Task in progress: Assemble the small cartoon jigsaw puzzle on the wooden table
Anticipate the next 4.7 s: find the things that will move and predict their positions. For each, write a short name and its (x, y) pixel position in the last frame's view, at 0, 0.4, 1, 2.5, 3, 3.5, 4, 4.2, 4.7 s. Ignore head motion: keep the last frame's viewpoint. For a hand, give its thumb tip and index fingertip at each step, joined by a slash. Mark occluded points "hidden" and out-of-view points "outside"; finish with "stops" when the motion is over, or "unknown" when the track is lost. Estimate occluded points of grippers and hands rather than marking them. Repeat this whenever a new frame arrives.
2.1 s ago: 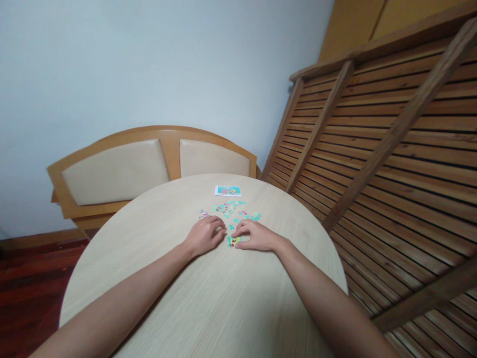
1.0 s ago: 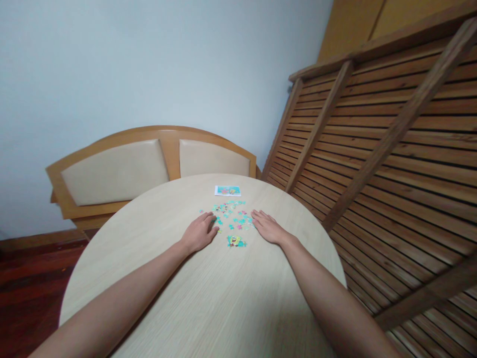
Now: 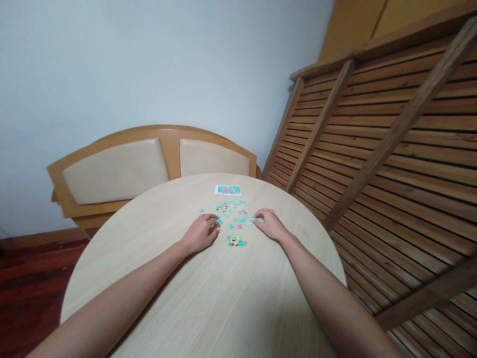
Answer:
left hand: (218, 229)/(219, 229) (218, 231)/(218, 230) (218, 230)/(219, 229) (232, 251)/(237, 250) stops
right hand: (254, 221)/(253, 218) (254, 219)/(253, 218) (250, 223)/(248, 223) (264, 217)/(258, 213) (258, 217)/(253, 211) (253, 220)/(251, 218) (253, 219)/(255, 220) (253, 218)/(247, 213) (244, 219)/(240, 214)

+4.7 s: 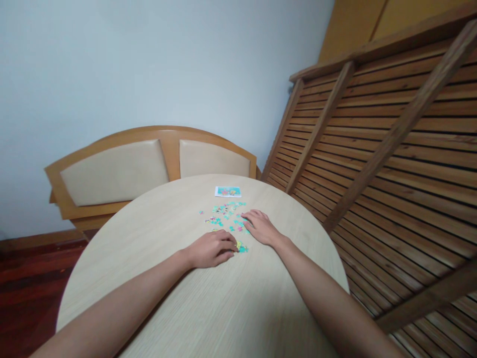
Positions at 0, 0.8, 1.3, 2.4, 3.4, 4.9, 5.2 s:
small puzzle piece with dark mark: hidden hidden (226, 210) (237, 220) (237, 235) (229, 244) hidden
left hand: (233, 255)/(239, 254) (232, 255)/(238, 253) (231, 255)/(238, 253) (228, 239)/(233, 241) (228, 242)/(231, 242) (227, 242)/(231, 245) (224, 235)/(227, 237)
right hand: (244, 222)/(240, 216) (236, 215)/(231, 211) (231, 213)/(224, 210) (235, 222)/(237, 222) (239, 239)/(238, 238) (233, 253)/(231, 250) (233, 253)/(233, 250)

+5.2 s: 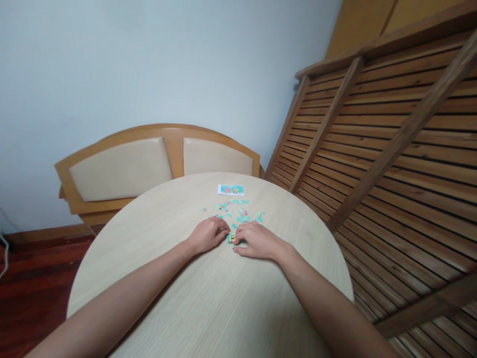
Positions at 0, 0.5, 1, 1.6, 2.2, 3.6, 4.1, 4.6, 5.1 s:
small turquoise puzzle piece: hidden hidden (224, 207) (222, 207) (210, 210) (220, 217) (235, 226) (241, 227) (242, 235)
left hand: (226, 231)/(229, 233) (220, 213)/(220, 217) (222, 208)/(224, 210) (219, 210)/(221, 209) (209, 211)/(208, 213) (218, 223)/(217, 222) (237, 227)/(235, 230) (235, 251)/(238, 249) (234, 252)/(240, 249)
right hand: (235, 249)/(235, 247) (237, 250)/(236, 247) (239, 250)/(238, 247) (240, 250)/(238, 247) (240, 250)/(237, 247) (239, 250)/(233, 248) (236, 232)/(233, 225) (240, 230)/(240, 231) (239, 236)/(241, 234)

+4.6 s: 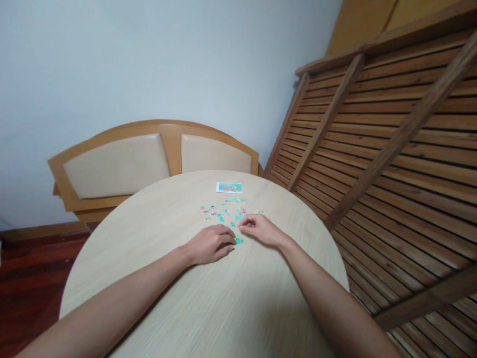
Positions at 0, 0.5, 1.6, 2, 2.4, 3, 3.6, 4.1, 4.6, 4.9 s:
small pink and turquoise puzzle piece: hidden hidden hidden hidden (208, 211) (206, 210) (233, 216) (242, 218) (238, 219) (234, 217)
left hand: (232, 249)/(236, 247) (231, 250)/(237, 248) (232, 251)/(238, 248) (232, 251)/(238, 248) (232, 250)/(236, 248) (230, 250)/(234, 248) (226, 238)/(231, 239) (219, 231)/(223, 230) stops
right hand: (238, 228)/(238, 230) (237, 234)/(238, 232) (239, 234)/(240, 238) (241, 234)/(238, 235) (241, 210)/(238, 210) (209, 210)/(203, 210) (234, 217)/(232, 218) (241, 221)/(242, 220) (239, 221)/(239, 221) (234, 219)/(234, 216)

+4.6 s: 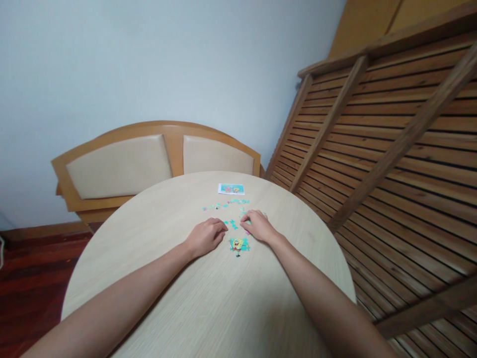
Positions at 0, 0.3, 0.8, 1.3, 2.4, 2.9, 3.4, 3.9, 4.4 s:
small pink and turquoise puzzle piece: (241, 222) (237, 220) (231, 223) (231, 226) (228, 239) stops
left hand: (222, 233)/(227, 233) (224, 232)/(227, 229) (232, 227)/(232, 229) (231, 230)/(231, 230) (224, 238)/(224, 241) (226, 242)/(227, 240) (228, 243)/(231, 245) (229, 246)/(230, 249) (228, 251)/(228, 252)
right hand: (241, 224)/(241, 223) (237, 222)/(237, 218) (229, 229)/(229, 223) (230, 229)/(232, 227) (235, 250)/(233, 243) (235, 249)/(233, 243) (235, 250)/(232, 245) (250, 234)/(246, 232) (255, 226)/(253, 223)

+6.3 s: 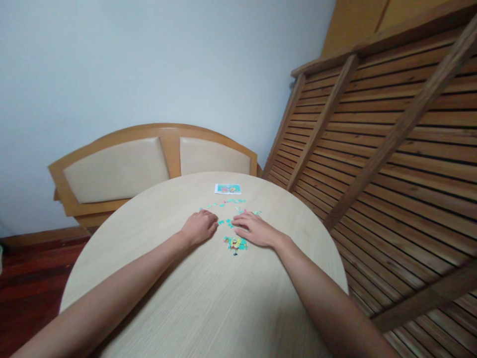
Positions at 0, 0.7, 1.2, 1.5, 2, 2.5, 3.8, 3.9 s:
small pale patterned puzzle piece: (217, 220) (221, 227) (220, 228) (221, 230) (222, 242) (226, 243) stops
left hand: (217, 223)/(216, 226) (217, 230)/(222, 228) (217, 229)/(221, 230) (218, 231)/(223, 232) (221, 244)/(226, 236) (225, 247)/(229, 240) (231, 247)/(230, 249) (230, 250)/(231, 251)
right hand: (235, 231)/(230, 225) (235, 230)/(230, 223) (235, 246)/(231, 233) stops

